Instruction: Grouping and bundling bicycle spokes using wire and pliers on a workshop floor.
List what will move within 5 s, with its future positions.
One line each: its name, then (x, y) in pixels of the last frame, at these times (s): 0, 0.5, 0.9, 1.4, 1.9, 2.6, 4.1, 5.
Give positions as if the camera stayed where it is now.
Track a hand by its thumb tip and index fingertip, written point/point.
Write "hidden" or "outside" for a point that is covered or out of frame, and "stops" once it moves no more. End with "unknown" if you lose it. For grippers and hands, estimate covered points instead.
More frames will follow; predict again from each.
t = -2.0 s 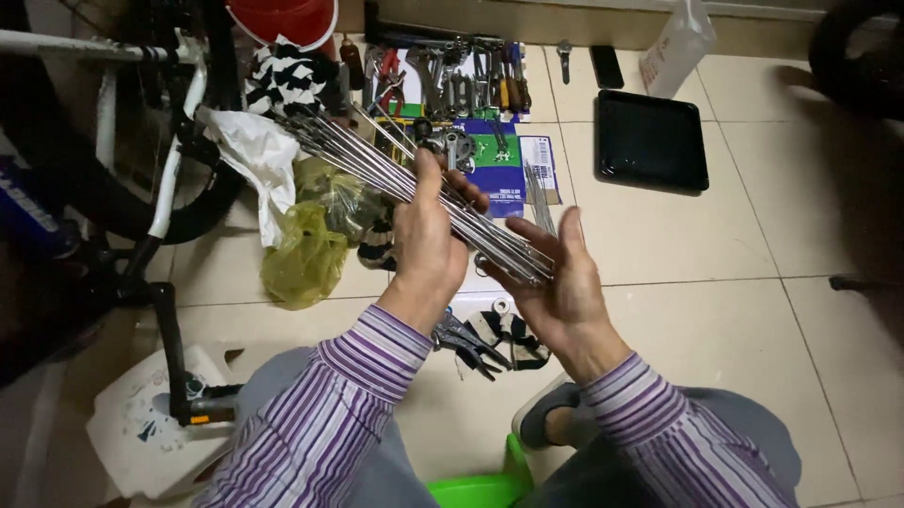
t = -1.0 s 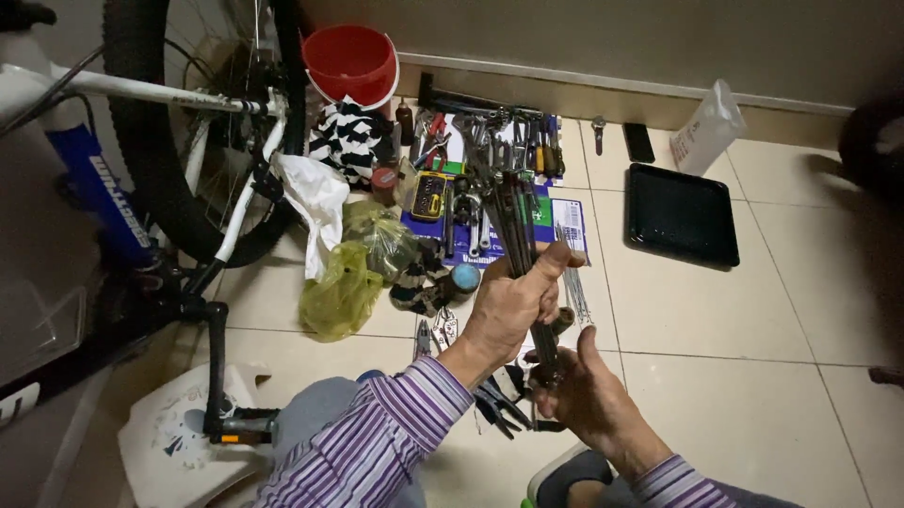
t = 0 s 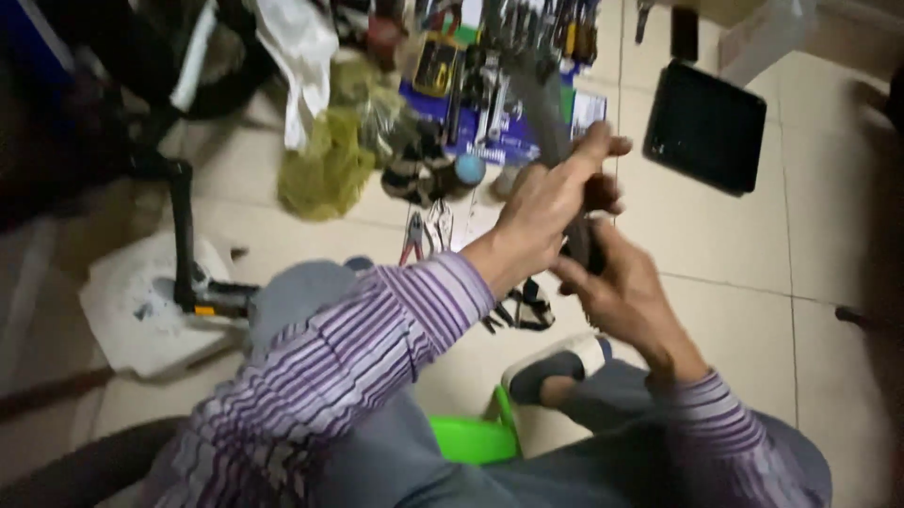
bundle of dark steel spokes: (554, 162) (516, 215) (499, 246) hidden hidden (644, 293) (649, 271) (591, 264)
left hand: (601, 122)/(623, 152) (482, 144)/(485, 187) (386, 98)/(447, 95) (313, 107)/(450, 134) (340, 102)/(450, 132) (444, 104)/(459, 122) (458, 223)/(461, 236) (460, 259)/(446, 271)
right hand: (546, 265)/(568, 254) (577, 236)/(590, 228) (544, 244)/(546, 245) (544, 249)/(557, 250) (541, 263)/(551, 263) (655, 347)/(650, 363) (641, 324)/(645, 322) (621, 350)/(608, 293)

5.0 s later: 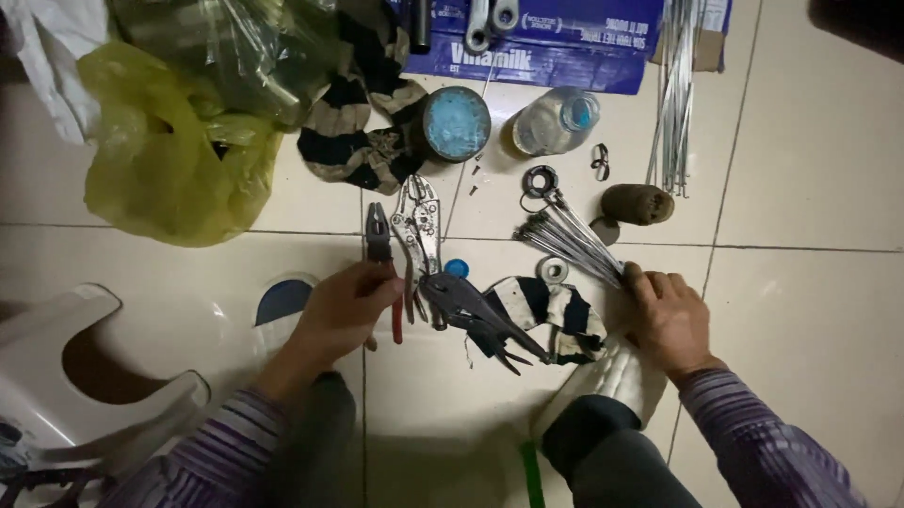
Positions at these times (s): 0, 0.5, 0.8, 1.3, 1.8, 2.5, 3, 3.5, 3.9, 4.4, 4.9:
small metal spoke nipple: hidden hidden hidden hidden (504, 196) (499, 194) (496, 192) (482, 236) (496, 265) (497, 265) (491, 277)
left hand: (403, 277)/(391, 274) (397, 284)/(397, 293) (400, 291)/(399, 292) (398, 289)/(400, 300) (394, 301)/(396, 312) (405, 306)/(403, 305) (401, 313)/(404, 316) (427, 266)/(431, 264) (487, 267)/(490, 265) (486, 269)/(493, 265) (476, 275)/(481, 281)
right hand: (634, 334)/(628, 266) (644, 343)/(627, 278) (551, 284)/(539, 270) (505, 206)/(491, 195) (527, 231)/(520, 213) (515, 202)/(513, 197) (505, 198)/(500, 186) (482, 250)/(488, 246) (500, 272)/(500, 268) (505, 285)/(511, 265) (492, 281)/(492, 271)

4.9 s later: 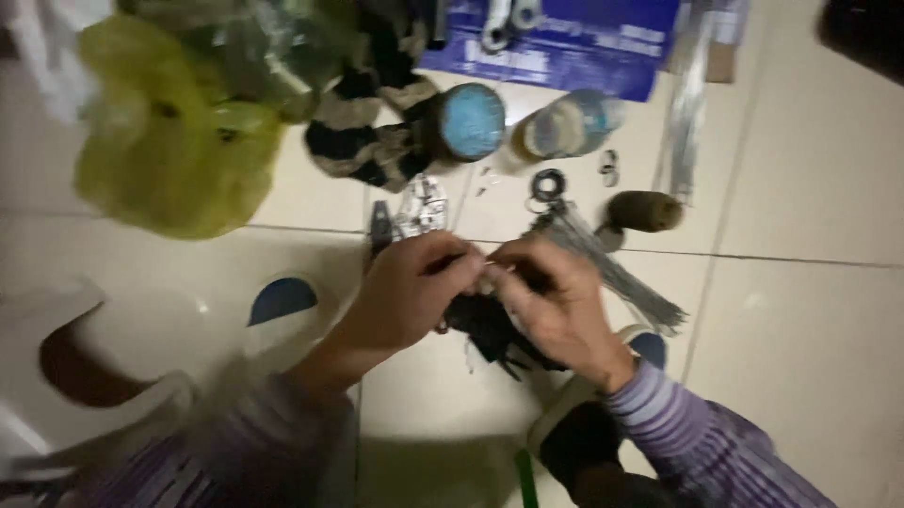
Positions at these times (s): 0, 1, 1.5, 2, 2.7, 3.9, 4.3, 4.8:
left hand: (472, 258)/(475, 264) (459, 288)/(463, 313) (414, 216)/(431, 226) (375, 212)/(397, 221) stops
right hand: (489, 265)/(490, 255) (673, 187)/(687, 175) (667, 290)/(656, 285) (606, 339)/(596, 319) (610, 337)/(601, 317) stops

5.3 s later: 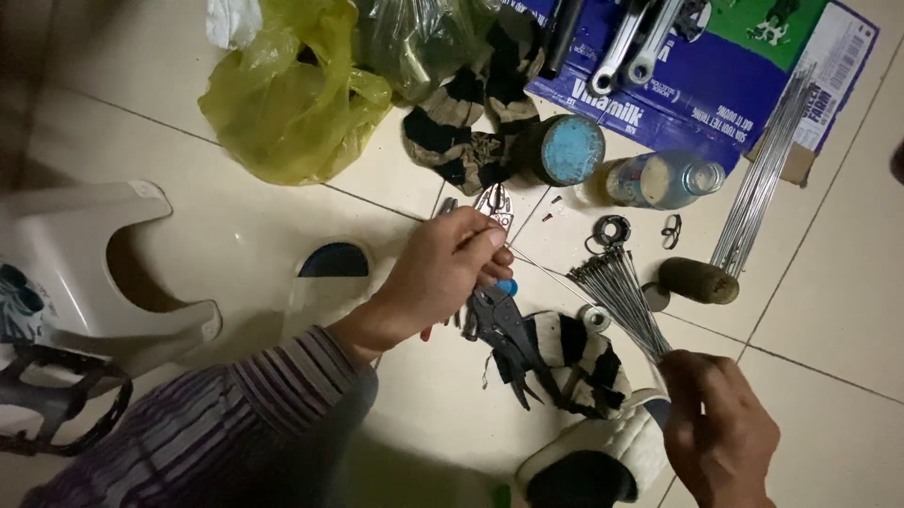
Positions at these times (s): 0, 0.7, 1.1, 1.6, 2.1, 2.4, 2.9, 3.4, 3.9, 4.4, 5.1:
single silver spoke: (585, 303) (583, 307) (582, 306) (575, 312) (567, 322) (563, 325) (561, 328) (555, 331) (540, 341) (534, 348) (507, 350)
left hand: (496, 238)/(504, 249) (504, 246)/(513, 257) (506, 258)/(513, 264) (507, 251)/(516, 263) (498, 267)/(508, 274) (492, 268)/(510, 268) (497, 271)/(507, 275) (496, 268)/(481, 295) (489, 279)/(467, 306) (477, 281)/(488, 286) (470, 278)/(461, 294)
right hand: (679, 382)/(671, 364) (651, 372)/(643, 357) (653, 359)/(645, 345) (639, 366)/(629, 352) (629, 379)/(614, 355) (615, 387)/(603, 354) (608, 384)/(592, 361) (617, 405)/(589, 360) (582, 401)/(570, 369) (580, 400)/(557, 380) (530, 396)/(511, 379)

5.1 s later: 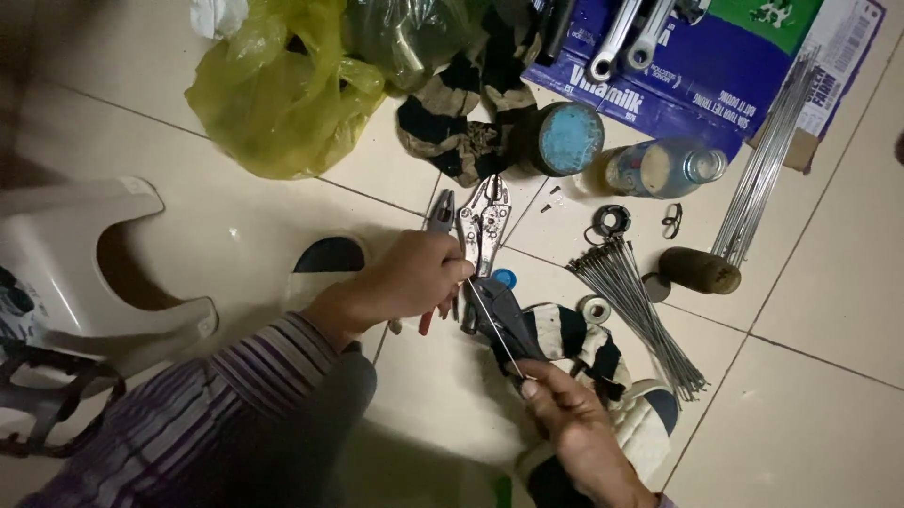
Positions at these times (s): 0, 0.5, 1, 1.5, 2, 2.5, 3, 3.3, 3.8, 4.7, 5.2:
bundle of shiny silver spokes: (766, 158) (766, 158) (766, 158) (766, 158) (766, 158) (766, 158) (766, 158) (769, 173) (769, 190) (773, 194) (796, 197)
single silver spoke: (503, 346) (511, 343) (519, 344) (560, 323) (553, 324) stops
small metal spoke nipple: hidden (474, 274) (477, 282) (541, 241) (558, 247) (577, 254) stops
black locking pliers: (510, 332) (510, 332) (510, 332) (510, 332) (491, 336) (489, 351) stops
left hand: (466, 272)/(457, 289) (461, 267)/(472, 276) (467, 274)/(474, 279) (462, 281)/(466, 280) (454, 309)/(443, 301) (476, 318)/(470, 302) (482, 320)/(475, 310) stops
right hand: (527, 390)/(508, 374) (538, 384)/(512, 377) (544, 379)/(521, 369) (534, 356)/(537, 342) (480, 368)/(508, 350) (526, 360)/(533, 345) (787, 227)/(813, 218) (732, 224)/(767, 217) (754, 220)/(773, 216) (763, 221)/(778, 226) (782, 224)/(776, 219)

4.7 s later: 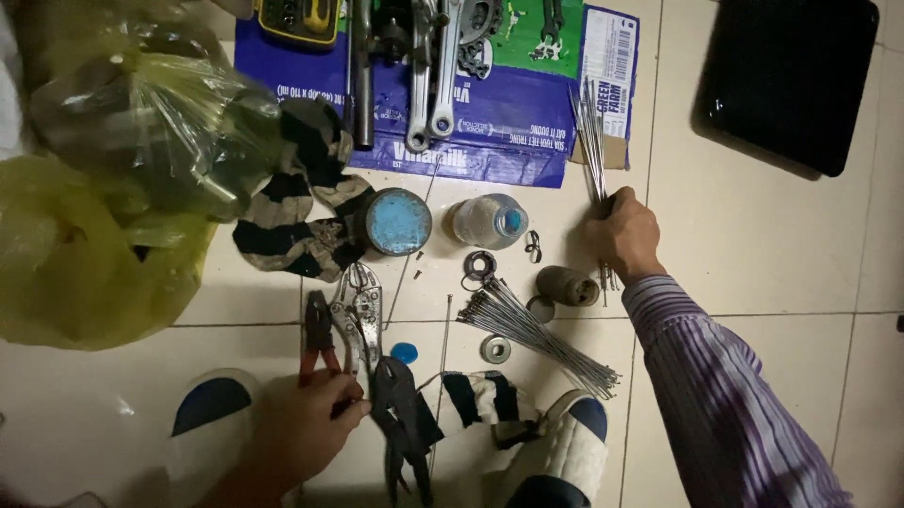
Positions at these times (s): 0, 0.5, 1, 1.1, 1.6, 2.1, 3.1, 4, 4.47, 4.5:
bundle of shiny silver spokes: (597, 186) (611, 187) (752, 208) (731, 212) (699, 268) (470, 372) (439, 370) (447, 367) (461, 357) (461, 357)
right hand: (598, 212)/(612, 212) (608, 214)/(605, 209) (783, 220)/(797, 219) (741, 227)/(767, 251) (724, 296)/(699, 286) (452, 396)/(448, 379) (483, 374)/(488, 365) (490, 395)/(482, 358) (471, 412)/(473, 381) (473, 410)/(471, 381)

